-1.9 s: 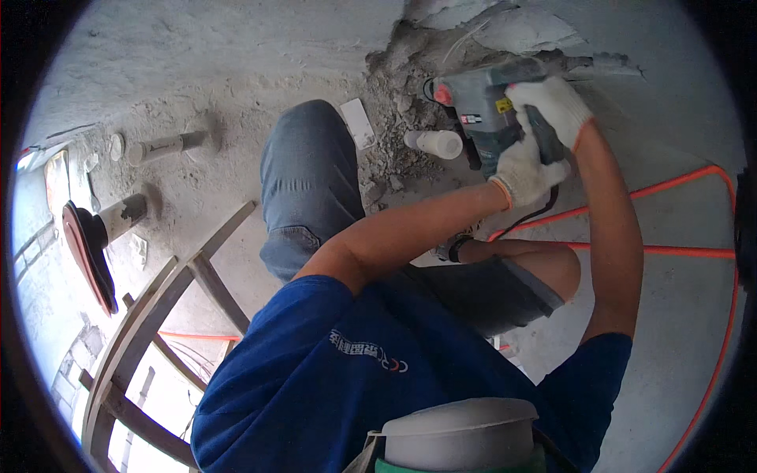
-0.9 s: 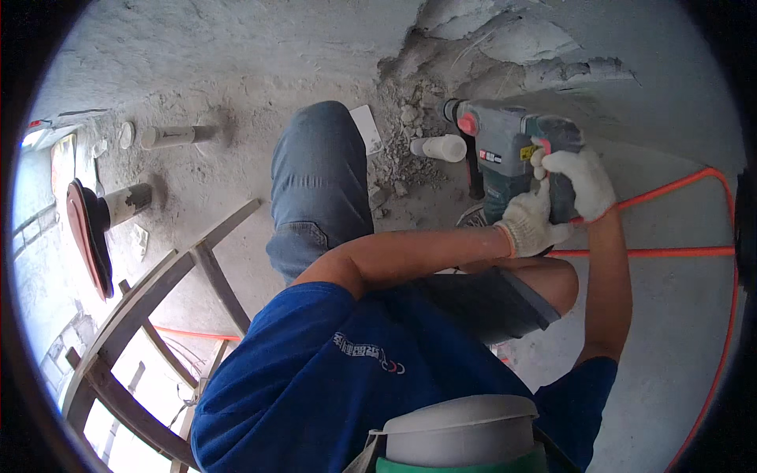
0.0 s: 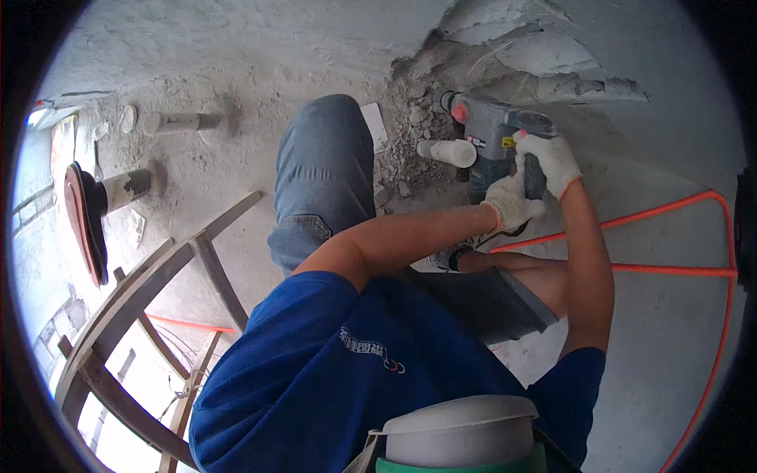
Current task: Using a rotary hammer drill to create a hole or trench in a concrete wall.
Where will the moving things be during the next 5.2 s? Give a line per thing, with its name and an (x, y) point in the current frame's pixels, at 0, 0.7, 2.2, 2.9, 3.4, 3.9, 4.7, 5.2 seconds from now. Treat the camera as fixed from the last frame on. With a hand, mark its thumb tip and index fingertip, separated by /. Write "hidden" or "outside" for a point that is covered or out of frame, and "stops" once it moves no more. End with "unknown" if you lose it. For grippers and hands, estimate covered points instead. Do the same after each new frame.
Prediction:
gray and teal rotary hammer drill: (497, 147) (517, 154) (501, 106) (500, 155) (509, 145) (505, 118) (500, 147) (513, 156)
left hand: (543, 206)/(508, 152) (568, 225)/(537, 161) (557, 164)/(537, 142) (533, 226)/(515, 184) (559, 225)/(535, 180) (563, 188)/(531, 143) (541, 223)/(513, 177) (554, 237)/(533, 191)
right hand: (522, 135)/(517, 140) (555, 150)/(544, 145) (516, 84)/(519, 105) (524, 162)/(519, 157) (540, 151)/(537, 157) (532, 113)/(529, 119) (532, 149)/(525, 156) (547, 171)/(540, 165)

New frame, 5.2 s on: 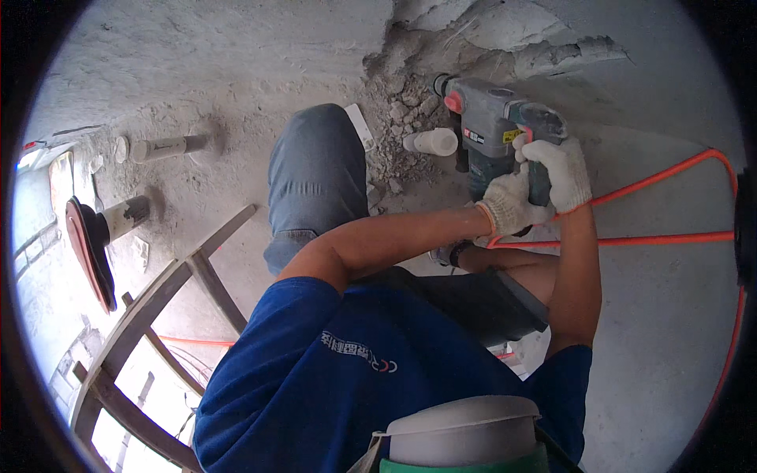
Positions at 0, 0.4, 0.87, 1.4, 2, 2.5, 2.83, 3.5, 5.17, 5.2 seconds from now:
gray and teal rotary hammer drill: (494, 137) (478, 118) (477, 127) (496, 114) (482, 94) (485, 93) (483, 92) (483, 93) (501, 152) (499, 152)
left hand: (550, 216)/(523, 172) (539, 186)/(511, 151) (524, 206)/(499, 167) (542, 201)/(514, 169) (538, 165)/(518, 148) (544, 151)/(529, 133) (552, 156)/(535, 135) (552, 149)/(529, 122) (544, 236)/(534, 196) (539, 236)/(529, 196)
right hand: (530, 147)/(523, 143) (505, 114)/(502, 120) (501, 129)/(497, 123) (530, 114)/(523, 110) (508, 77)/(505, 88) (502, 71)/(503, 90) (508, 75)/(507, 91) (504, 73)/(506, 89) (529, 165)/(524, 164) (526, 165)/(521, 164)

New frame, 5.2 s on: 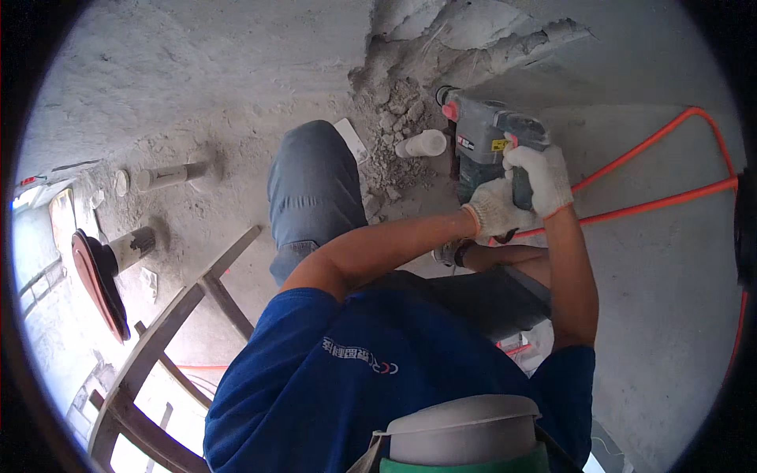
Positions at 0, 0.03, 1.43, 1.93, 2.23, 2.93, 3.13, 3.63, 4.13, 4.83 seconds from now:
gray and teal rotary hammer drill: (486, 144) (485, 144) (478, 121) (490, 120) (487, 127) (471, 151) (479, 152) (472, 158) (471, 140) (467, 154)
left hand: (539, 218)/(524, 182) (534, 219)/(520, 183) (526, 193)/(488, 140) (539, 178)/(513, 172) (529, 189)/(503, 175) (492, 227)/(476, 205) (516, 228)/(496, 203) (493, 241)/(484, 201) (498, 213)/(484, 195) (426, 161)/(444, 168)
right hand: (514, 152)/(510, 152) (511, 152)/(507, 152) (505, 110)/(501, 117) (524, 110)/(519, 110) (523, 122)/(517, 122) (495, 162)/(492, 157) (510, 157)/(504, 151) (496, 174)/(494, 171) (499, 142)/(494, 139) (501, 155)/(496, 150)

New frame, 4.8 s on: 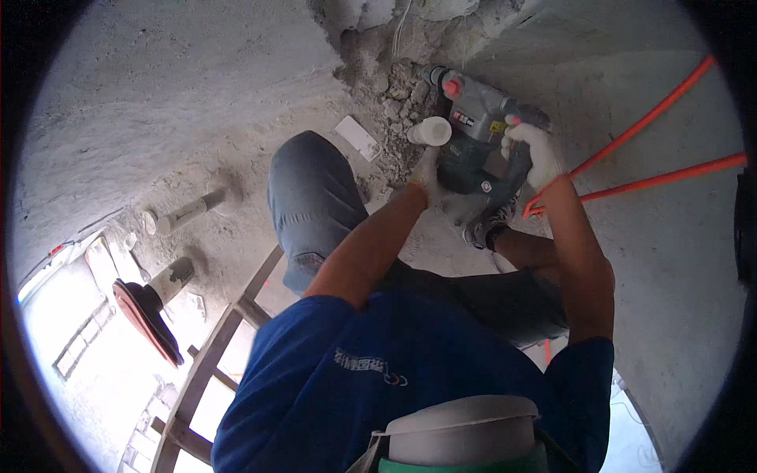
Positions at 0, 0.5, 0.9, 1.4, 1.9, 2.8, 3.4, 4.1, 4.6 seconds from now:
gray and teal rotary hammer drill: (478, 132) (494, 173) (475, 182) (494, 169) (499, 153) (498, 175) (490, 155) (502, 162) (493, 132)
left hand: (438, 146)/(459, 149) (456, 182)/(472, 183) (424, 182)/(436, 185) (488, 182)/(455, 168) (492, 154)/(471, 150) (459, 174)/(451, 164) (455, 128)/(463, 125) (468, 142)/(461, 131) (448, 114)/(464, 109)
right hand: (513, 131)/(507, 125) (531, 181)/(525, 168) (525, 193)/(519, 186) (534, 175)/(527, 171) (538, 149)/(532, 143) (539, 186)/(534, 176) (524, 167)/(523, 171) (547, 169)/(542, 162) (523, 127)/(520, 125)

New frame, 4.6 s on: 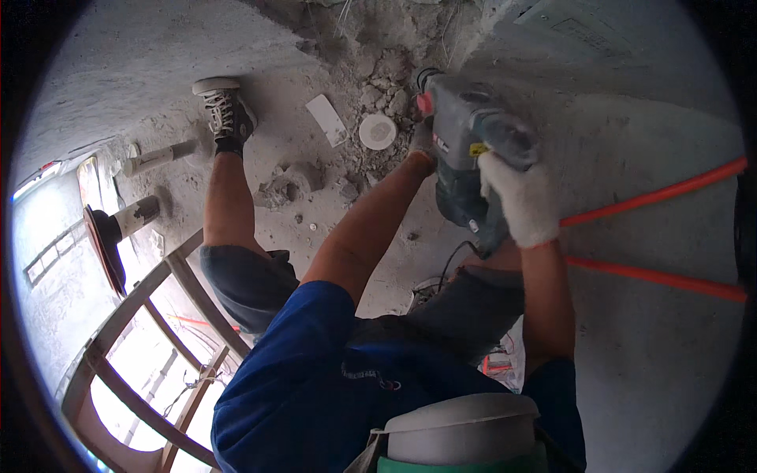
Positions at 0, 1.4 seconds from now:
gray and teal rotary hammer drill: (467, 149) (469, 126)
left hand: (432, 116)/(453, 116) (440, 99)/(451, 97)
right hand: (487, 151)/(487, 148) (504, 126)/(497, 141)

